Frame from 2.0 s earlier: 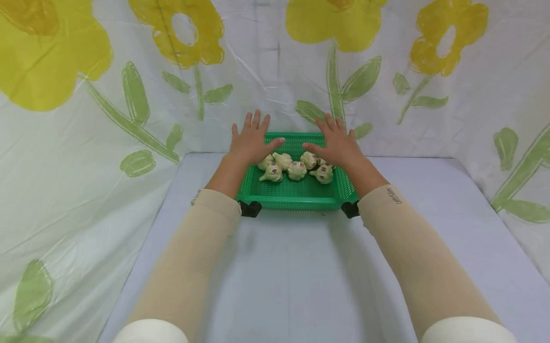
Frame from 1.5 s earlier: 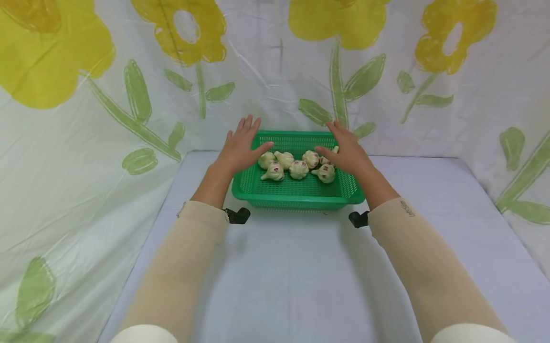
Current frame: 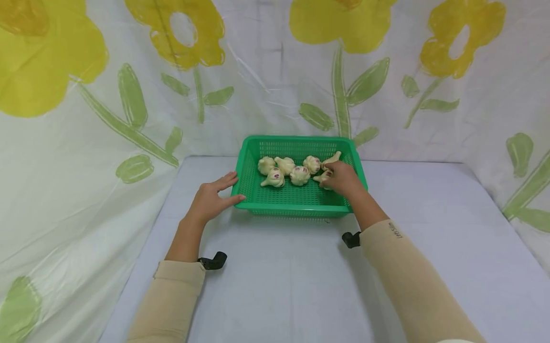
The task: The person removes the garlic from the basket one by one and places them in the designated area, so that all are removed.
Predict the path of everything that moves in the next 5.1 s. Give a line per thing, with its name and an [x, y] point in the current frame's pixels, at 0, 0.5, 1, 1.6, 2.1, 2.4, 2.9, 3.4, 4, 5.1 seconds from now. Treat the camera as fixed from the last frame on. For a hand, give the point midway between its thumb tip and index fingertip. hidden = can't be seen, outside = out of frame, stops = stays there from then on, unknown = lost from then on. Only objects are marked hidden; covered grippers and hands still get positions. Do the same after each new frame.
white garlic bulb: [325, 179] [325, 180] [323, 181] [322, 180] [321, 180] [320, 178] [340, 157] [384, 154] [389, 175] [386, 178]
right hand: [318, 175] [320, 180] [319, 178] [319, 176] [318, 176] [318, 174] [341, 152] [386, 150] [390, 172] [391, 170]

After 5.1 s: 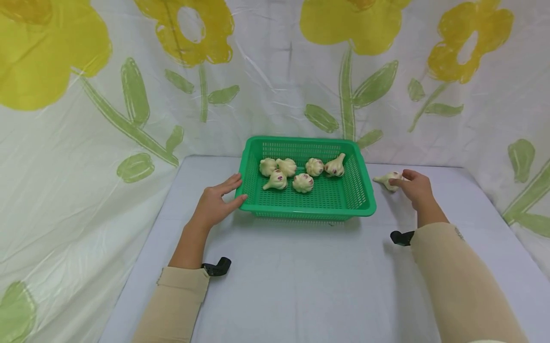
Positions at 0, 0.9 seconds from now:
right hand: [395, 173] [350, 123]

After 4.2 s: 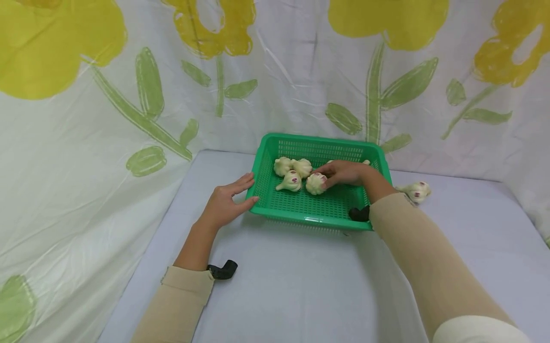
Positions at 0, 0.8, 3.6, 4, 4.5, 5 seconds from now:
white garlic bulb: [316, 183] [323, 165] [440, 194] stops
right hand: [313, 181] [322, 162] [437, 193] [438, 194] unknown

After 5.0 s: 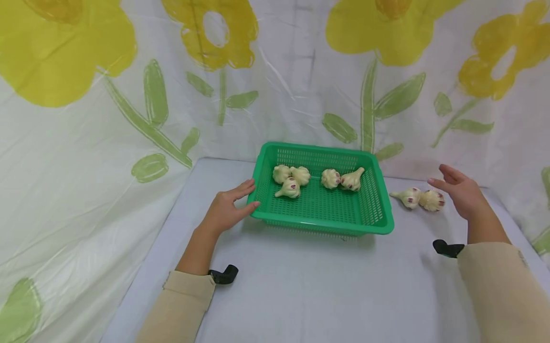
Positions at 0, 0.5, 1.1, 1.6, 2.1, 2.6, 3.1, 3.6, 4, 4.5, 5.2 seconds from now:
white garlic bulb: [331, 178] [331, 178] [331, 178] [331, 178] [331, 178] [330, 179] [330, 180] [330, 183] [328, 180] [326, 174] [326, 163]
right hand: [432, 171] [390, 138] [338, 131] [328, 154] [327, 166] [326, 175] [326, 178] [327, 182] [323, 180] [321, 174] [323, 162]

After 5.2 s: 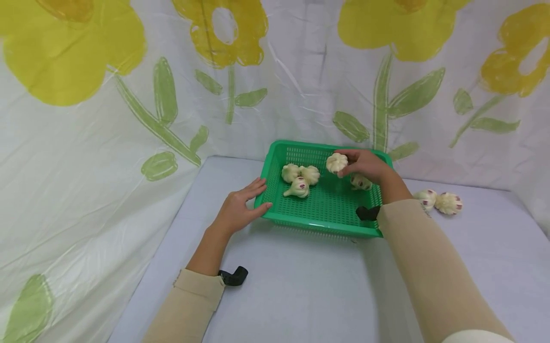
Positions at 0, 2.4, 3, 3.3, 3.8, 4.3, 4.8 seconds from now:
white garlic bulb: [337, 163] [484, 204] [482, 209] [475, 209] [468, 209] stops
right hand: [333, 162] [482, 197] [470, 204] [467, 209] [463, 209] [464, 207] [457, 196]

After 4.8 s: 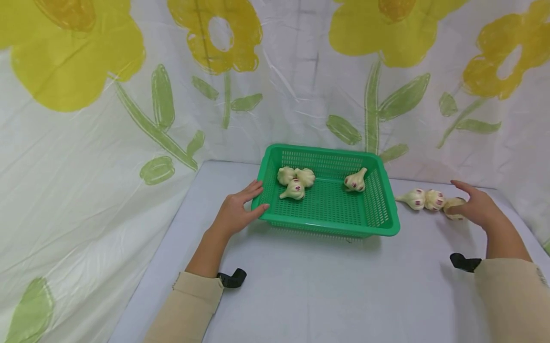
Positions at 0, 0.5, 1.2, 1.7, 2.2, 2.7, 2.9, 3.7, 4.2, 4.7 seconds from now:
white garlic bulb: [355, 182] [355, 182] [355, 182] [355, 182] [355, 182] [352, 185] [352, 185] [342, 185] stops
right hand: [445, 194] [423, 153] [351, 130] [340, 151] [341, 161] [337, 174] [337, 178] [337, 184] stops

